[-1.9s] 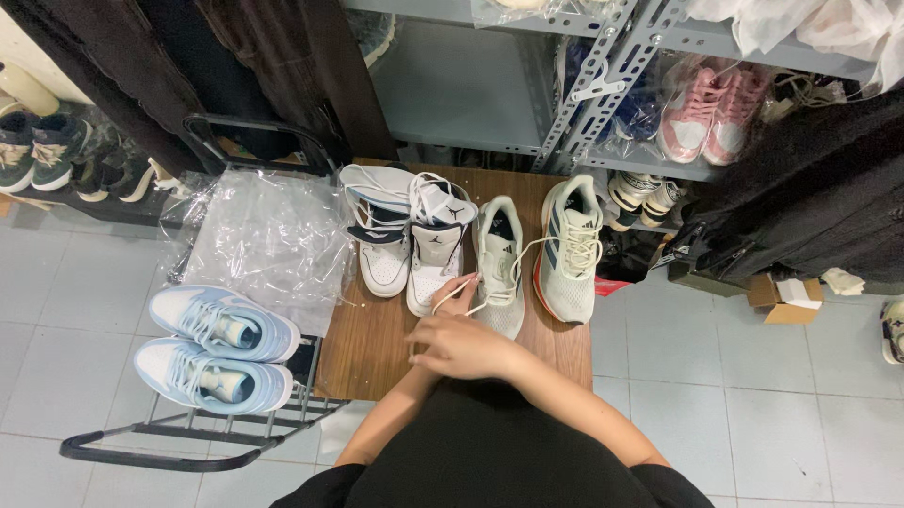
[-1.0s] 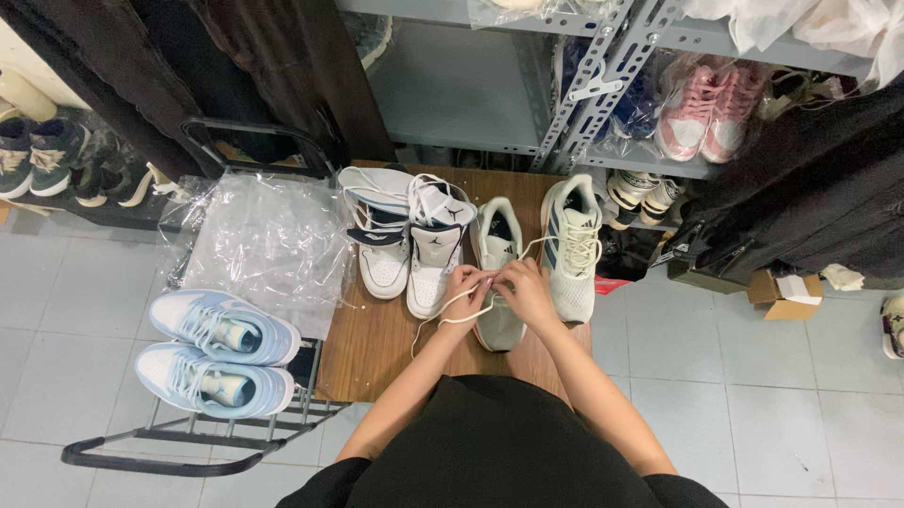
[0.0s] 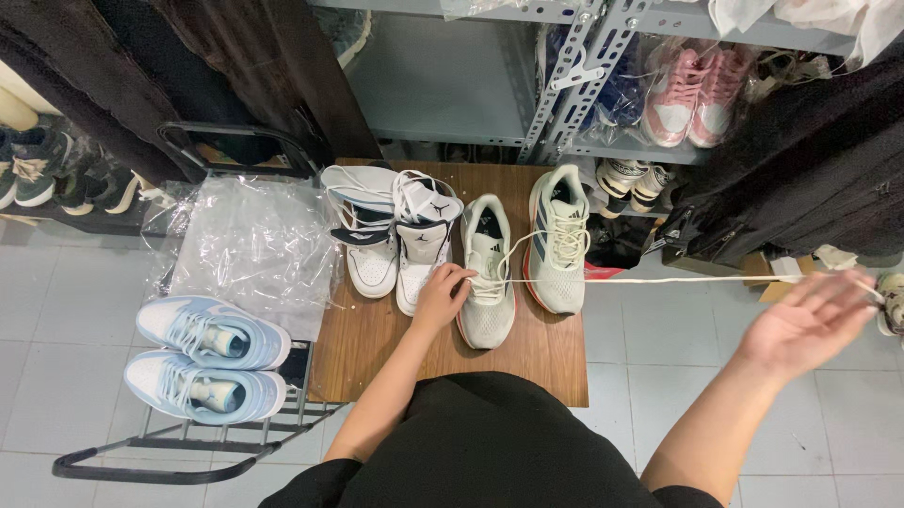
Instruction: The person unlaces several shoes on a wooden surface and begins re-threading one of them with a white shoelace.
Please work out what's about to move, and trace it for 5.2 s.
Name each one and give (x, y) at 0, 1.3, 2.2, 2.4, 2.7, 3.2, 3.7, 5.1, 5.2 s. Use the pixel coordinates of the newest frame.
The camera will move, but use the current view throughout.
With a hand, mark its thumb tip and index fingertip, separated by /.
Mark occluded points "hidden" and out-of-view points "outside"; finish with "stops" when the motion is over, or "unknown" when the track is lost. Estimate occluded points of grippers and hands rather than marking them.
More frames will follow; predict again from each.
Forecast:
white shoelace: (565, 281) (499, 290) (496, 292) (494, 291) (495, 291) (497, 295) (481, 275) (525, 292) (523, 291)
left hand: (469, 284)/(473, 275) (490, 250)/(497, 235) (498, 242)/(493, 232) (500, 242)/(492, 234) (498, 239)/(491, 233) (515, 267)/(513, 253) (376, 234)/(386, 235) (502, 296)/(505, 300) (488, 293)/(493, 301)
right hand: (863, 311)/(866, 285) (502, 315)/(507, 315) (480, 334)/(500, 323) (481, 335)/(501, 325) (480, 334)/(500, 328) (481, 335)/(501, 329) (493, 320)/(501, 320) (610, 278)/(623, 295) (594, 288)/(614, 299)

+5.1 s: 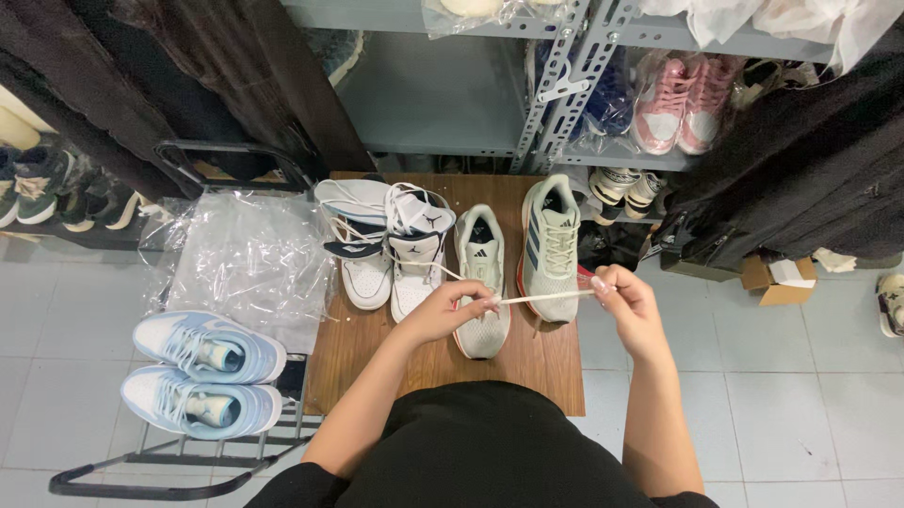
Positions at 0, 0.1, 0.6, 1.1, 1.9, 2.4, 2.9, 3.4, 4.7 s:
white shoelace: (511, 301) (509, 300) (472, 310) (470, 313) (466, 302) (489, 299) (495, 296) (473, 287) (396, 274)
left hand: (489, 305)/(493, 309) (474, 303)/(480, 310) (411, 318)/(411, 330) (397, 340)/(396, 342) (372, 332)/(370, 320) (486, 285)/(492, 276) (495, 290)/(495, 282) (451, 255)/(451, 255) (162, 311)/(162, 300)
right hand: (595, 285)/(608, 302) (580, 295)/(601, 306) (552, 286)/(544, 287) (536, 287)/(535, 280) (515, 282)/(515, 281) (509, 281)/(516, 269) (507, 279)/(502, 269) (509, 282)/(502, 269) (499, 269)/(502, 265)

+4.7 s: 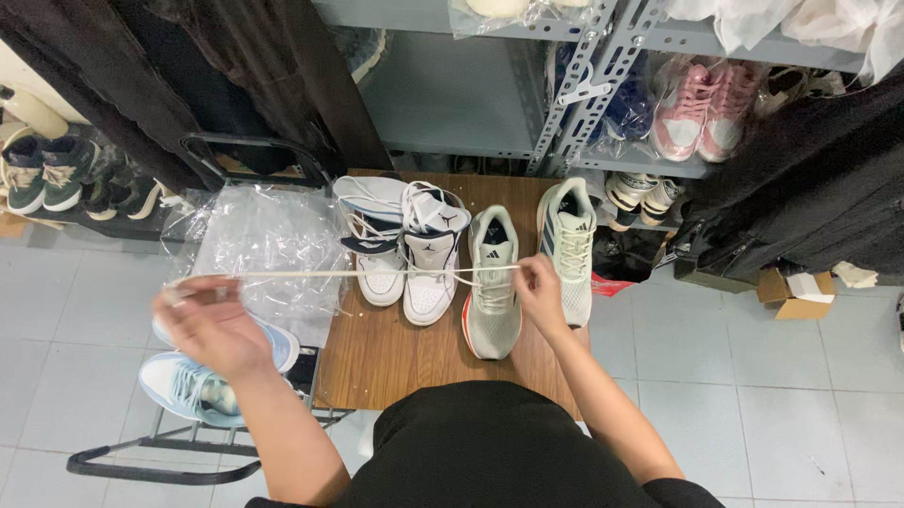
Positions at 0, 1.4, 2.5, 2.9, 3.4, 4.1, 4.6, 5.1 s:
white shoelace: (417, 271) (471, 278) (491, 301) (482, 300) (470, 294) (473, 292) (476, 291) (512, 268)
left hand: (193, 296)/(192, 286) (387, 257)/(389, 241) (449, 278)/(455, 264) (471, 283)/(472, 277) (472, 283)/(472, 283) (475, 283)/(475, 284) (472, 280)/(473, 271) (473, 286)/(474, 276)
right hand: (517, 271)/(520, 268) (519, 315)/(518, 292) (536, 351)/(523, 344) (458, 382)/(449, 375) (487, 308)/(485, 300) (485, 290)/(485, 284) (487, 289)/(487, 284) (634, 252)/(625, 253)

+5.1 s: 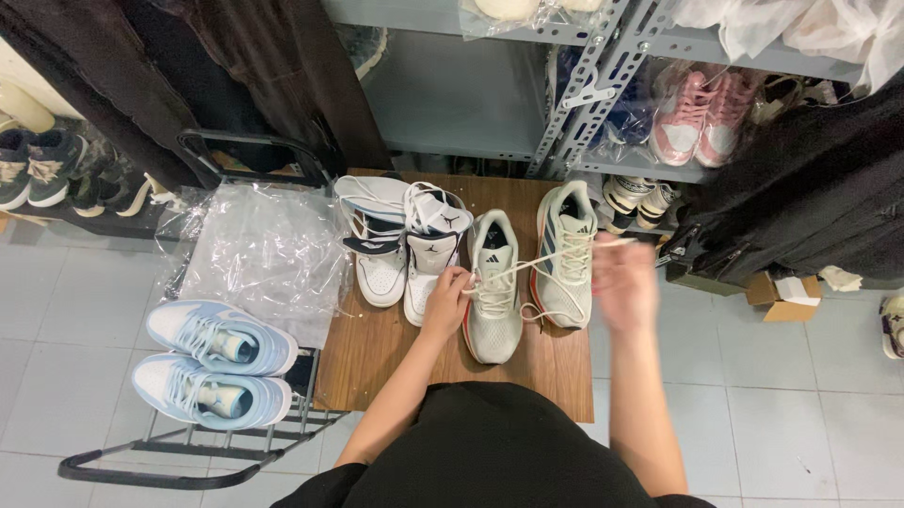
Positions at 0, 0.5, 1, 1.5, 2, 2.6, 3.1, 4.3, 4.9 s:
white shoelace: (511, 270) (563, 287) (510, 309) (487, 285) (472, 279) (508, 289) (544, 300) (496, 296) (492, 300)
left hand: (471, 287)/(473, 277) (479, 296)/(479, 281) (505, 278)/(502, 263) (432, 255)/(433, 255) (288, 247)/(294, 239) (448, 269)/(453, 257) (511, 284)/(508, 295) (459, 306)/(460, 311) (453, 323)/(450, 321)
right hand: (632, 253)/(623, 254) (823, 320)/(804, 326) (561, 322)/(555, 308) (499, 317)/(509, 313) (538, 302)/(532, 311) (630, 288)/(622, 310) (682, 304)/(667, 329) (564, 279)/(552, 272) (525, 268)/(527, 266)

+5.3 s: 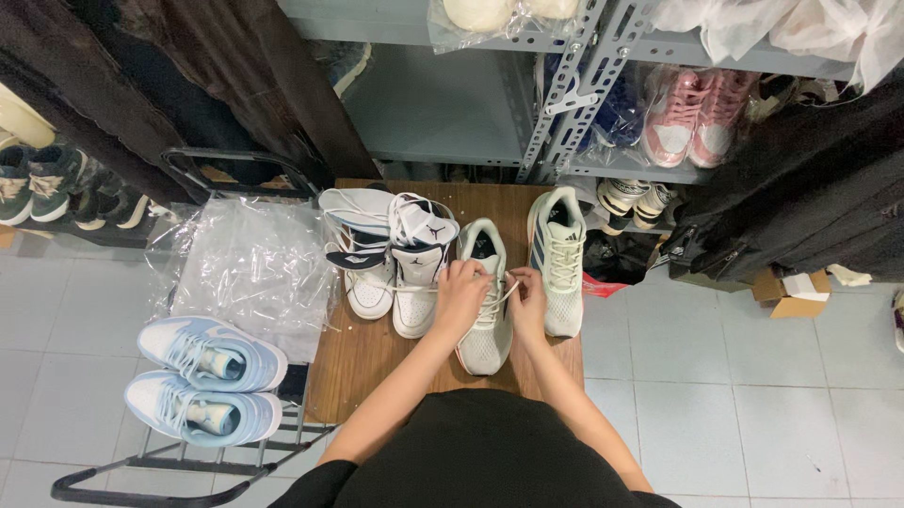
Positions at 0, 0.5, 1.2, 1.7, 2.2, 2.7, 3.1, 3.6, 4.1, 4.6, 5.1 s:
white shoelace: (494, 299) (496, 301) (444, 278) (462, 288) (485, 290) (468, 289) (437, 284) (433, 298) (470, 307) (454, 309) (456, 313)
left hand: (487, 292)/(493, 278) (493, 286)/(494, 282) (332, 267)/(330, 267) (407, 303)/(408, 295) (446, 294)/(446, 285) (392, 269)/(391, 258) (343, 263)/(339, 245) (335, 273)/(328, 252) (406, 275)/(407, 260) (453, 287)/(456, 280) (454, 287)/(455, 282)
right hand: (509, 278)/(514, 273) (506, 279)/(503, 268) (505, 287)/(499, 272) (501, 283)/(501, 284) (592, 338)/(598, 355) (507, 371)/(517, 373) (483, 315)/(485, 292) (476, 320)/(481, 317) (531, 360)/(524, 352) (443, 407)/(433, 401) (470, 284)/(476, 285)

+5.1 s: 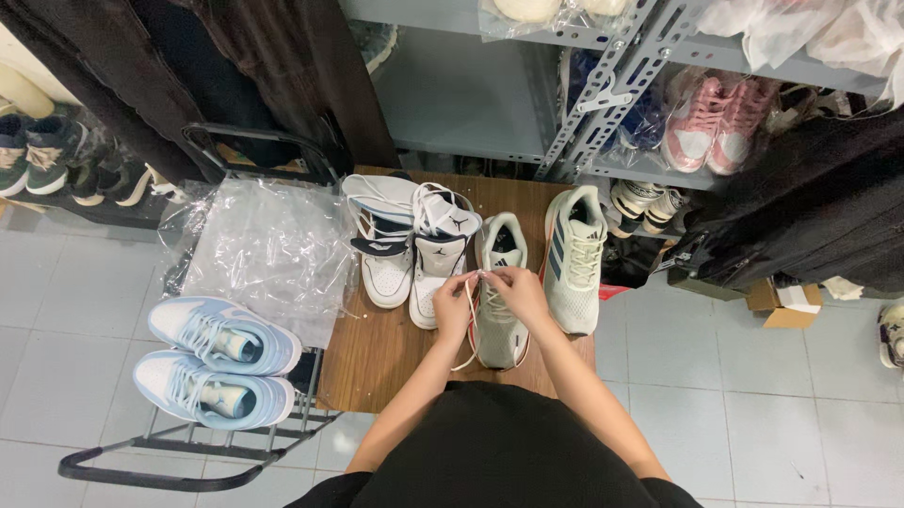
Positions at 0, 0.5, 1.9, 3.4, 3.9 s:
white shoelace: (475, 303) (479, 302) (558, 281) (512, 291) (509, 289)
left hand: (475, 277)/(474, 273) (477, 274)/(476, 270) (483, 283)/(489, 268) (510, 251)/(500, 247) (511, 253)/(500, 248)
right hand: (491, 275)/(496, 276) (494, 273)/(491, 276) (769, 321)/(757, 328) (495, 339)/(514, 311) (503, 321)/(508, 309)

